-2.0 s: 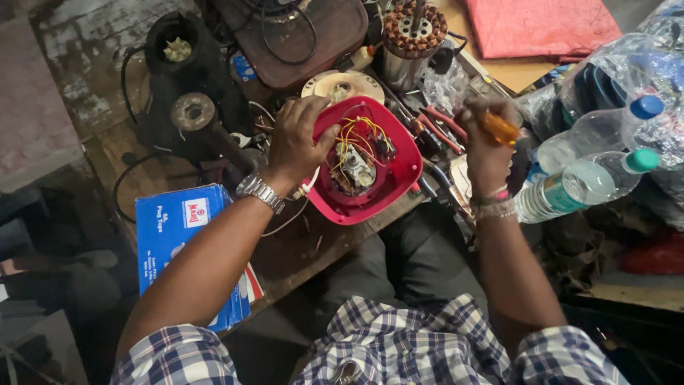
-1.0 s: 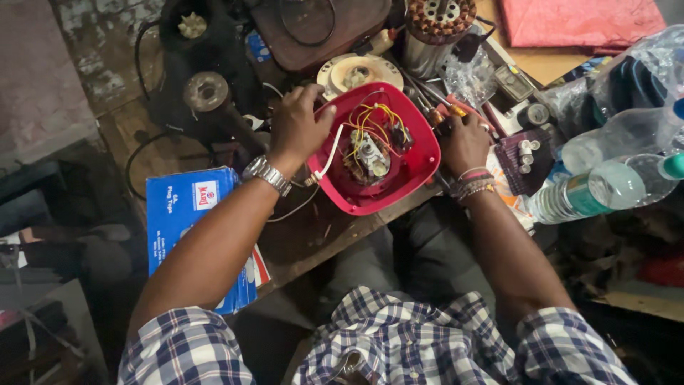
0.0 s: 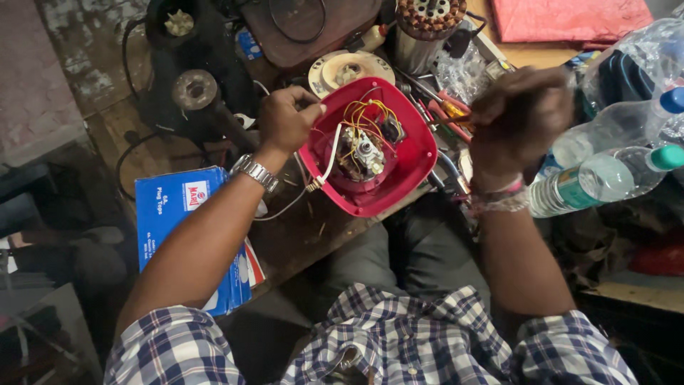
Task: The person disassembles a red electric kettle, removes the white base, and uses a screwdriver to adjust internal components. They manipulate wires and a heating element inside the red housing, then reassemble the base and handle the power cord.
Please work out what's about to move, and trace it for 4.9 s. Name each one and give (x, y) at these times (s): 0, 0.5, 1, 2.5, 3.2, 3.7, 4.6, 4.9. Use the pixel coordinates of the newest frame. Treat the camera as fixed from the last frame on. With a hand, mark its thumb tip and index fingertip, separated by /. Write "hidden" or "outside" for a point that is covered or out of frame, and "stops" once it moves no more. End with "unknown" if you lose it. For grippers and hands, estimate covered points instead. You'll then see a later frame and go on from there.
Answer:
red appliance housing with motor and wires: (368, 147) (368, 145) (367, 143) (366, 143) (356, 142) (358, 139) (356, 144) (354, 151)
large black-handled screwdriver: (508, 115) (473, 126) (439, 127) (439, 126) (423, 114) (418, 113) (417, 108) (414, 115)
right hand: (549, 94)/(526, 86) (531, 97)/(493, 113) (473, 94)/(446, 113) (468, 97)/(443, 117) (418, 70)/(415, 96) (409, 76)/(415, 101) (424, 73)/(419, 97) (421, 99)/(429, 116)

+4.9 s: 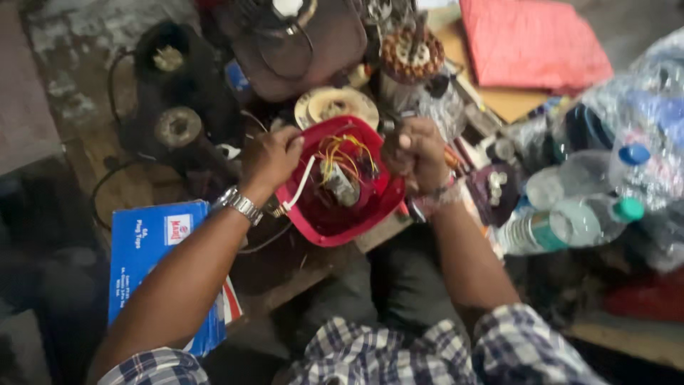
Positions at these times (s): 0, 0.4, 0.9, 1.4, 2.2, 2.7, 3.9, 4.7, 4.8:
large black-handled screwdriver: (398, 152) (411, 162) (407, 163) (405, 160) (403, 157) (414, 159) (413, 239) (410, 226) (414, 219)
right hand: (404, 138)/(412, 153) (430, 122)/(426, 139) (422, 123)/(421, 140) (414, 121)/(415, 141) (412, 125)/(407, 135) (424, 148)/(426, 159) (377, 254)/(390, 225) (390, 231)/(397, 192) (394, 226)/(398, 186)

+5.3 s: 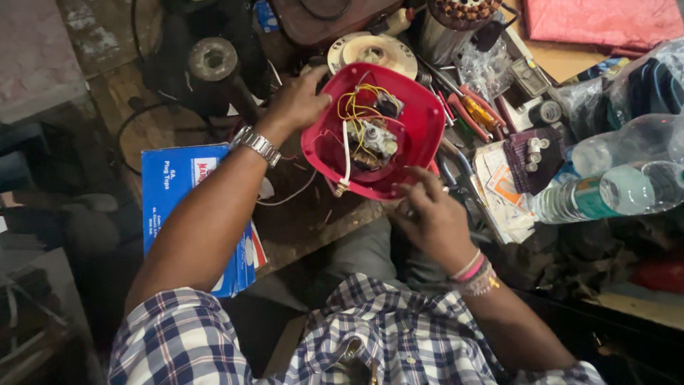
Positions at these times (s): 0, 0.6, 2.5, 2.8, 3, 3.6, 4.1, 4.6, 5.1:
red appliance housing with motor and wires: (373, 132) (387, 125) (388, 181) (380, 180) (367, 174) (373, 170) (378, 154) (379, 149) (388, 141)
large black-handled screwdriver: (411, 212) (445, 186) (418, 258) (410, 258) (401, 253) (465, 203) (497, 174) (522, 165) (472, 156)
left hand: (328, 97)/(325, 69) (335, 122)/(339, 125) unknown
right hand: (395, 214)/(401, 187) (430, 188)/(438, 171) (405, 252)/(410, 242) (395, 253)/(398, 240) (387, 251)/(385, 237) (434, 215)/(441, 210) (475, 166)/(491, 150) (585, 172)/(567, 152) (508, 146)/(495, 147)

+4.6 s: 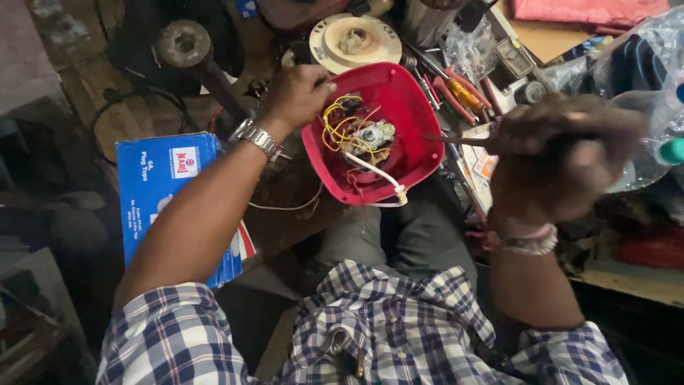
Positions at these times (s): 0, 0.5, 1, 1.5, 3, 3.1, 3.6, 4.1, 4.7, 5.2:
red appliance housing with motor and wires: (373, 135) (382, 125) (383, 123) (383, 124) (366, 109) (364, 108) (355, 113) stops
large black-handled screwdriver: (524, 144) (471, 137) (463, 143) (462, 140) (418, 117) (403, 114) (406, 101) (393, 115) (409, 97) (401, 110)
left hand: (335, 85)/(327, 85) (340, 76)/(333, 78) (341, 75)/(336, 75) (340, 77)/(339, 75) (322, 64)/(318, 65) (322, 64)/(318, 63) (315, 48)/(308, 55) (312, 47)/(305, 53) (311, 52)/(304, 54) (358, 126)/(352, 109)
right hand: (590, 149)/(570, 130) (508, 126)/(493, 128) (497, 132)/(481, 133) (498, 128)/(480, 130) (410, 96)/(409, 105) (398, 111)/(401, 120) (406, 106)/(422, 94) (383, 129)/(386, 102) (403, 111)/(425, 80) (388, 113)/(397, 87)

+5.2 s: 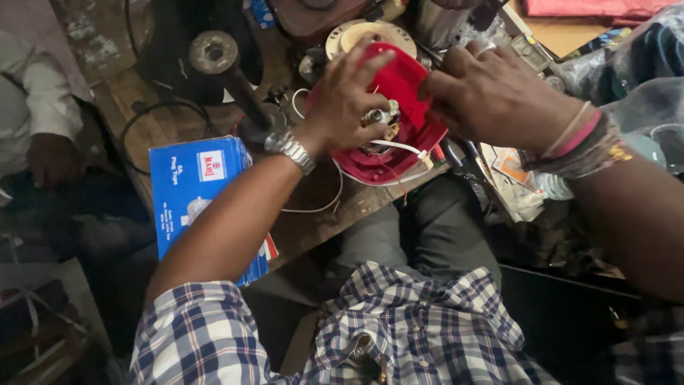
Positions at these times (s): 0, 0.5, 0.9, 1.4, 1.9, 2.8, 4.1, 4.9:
red appliance housing with motor and wires: (379, 113) (376, 113) (380, 114) (386, 113) (386, 116) (386, 115) (396, 91) (412, 93)
large black-handled screwdriver: (433, 107) (433, 106) (432, 109) (476, 112) (553, 130) (526, 107) hidden hidden
left hand: (385, 126)/(378, 109) (378, 122)/(372, 115) (362, 79)/(357, 63) (340, 68)/(340, 57) (333, 100)/(321, 75) (349, 66)/(339, 56) (359, 46)/(348, 35) (371, 38)/(362, 34)
right hand: (421, 111)/(428, 85) (422, 126)/(427, 81) (434, 120)/(432, 91) (459, 124)/(481, 81) (554, 157)/(624, 128) (505, 105)/(523, 100) unknown

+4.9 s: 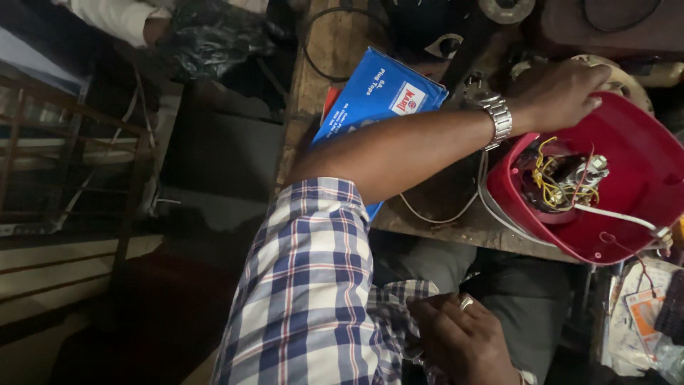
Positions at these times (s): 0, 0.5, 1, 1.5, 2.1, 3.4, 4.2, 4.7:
red appliance housing with motor and wires: (590, 176) (593, 176) (593, 174) (585, 174) (587, 180) (546, 176) (558, 190) (554, 189)
large black-handled screwdriver: hidden hidden hidden hidden hidden (661, 212) (664, 337) (638, 300)
left hand: (600, 99)/(596, 88) (600, 98)/(590, 89) (598, 95)/(589, 89) (594, 100)/(589, 89) (604, 105)/(624, 76) (549, 106)/(559, 95) (568, 117)/(585, 108) (560, 115)/(577, 105)
right hand: (428, 327)/(418, 301) (432, 323)/(426, 300) (467, 329)/(463, 307) unknown

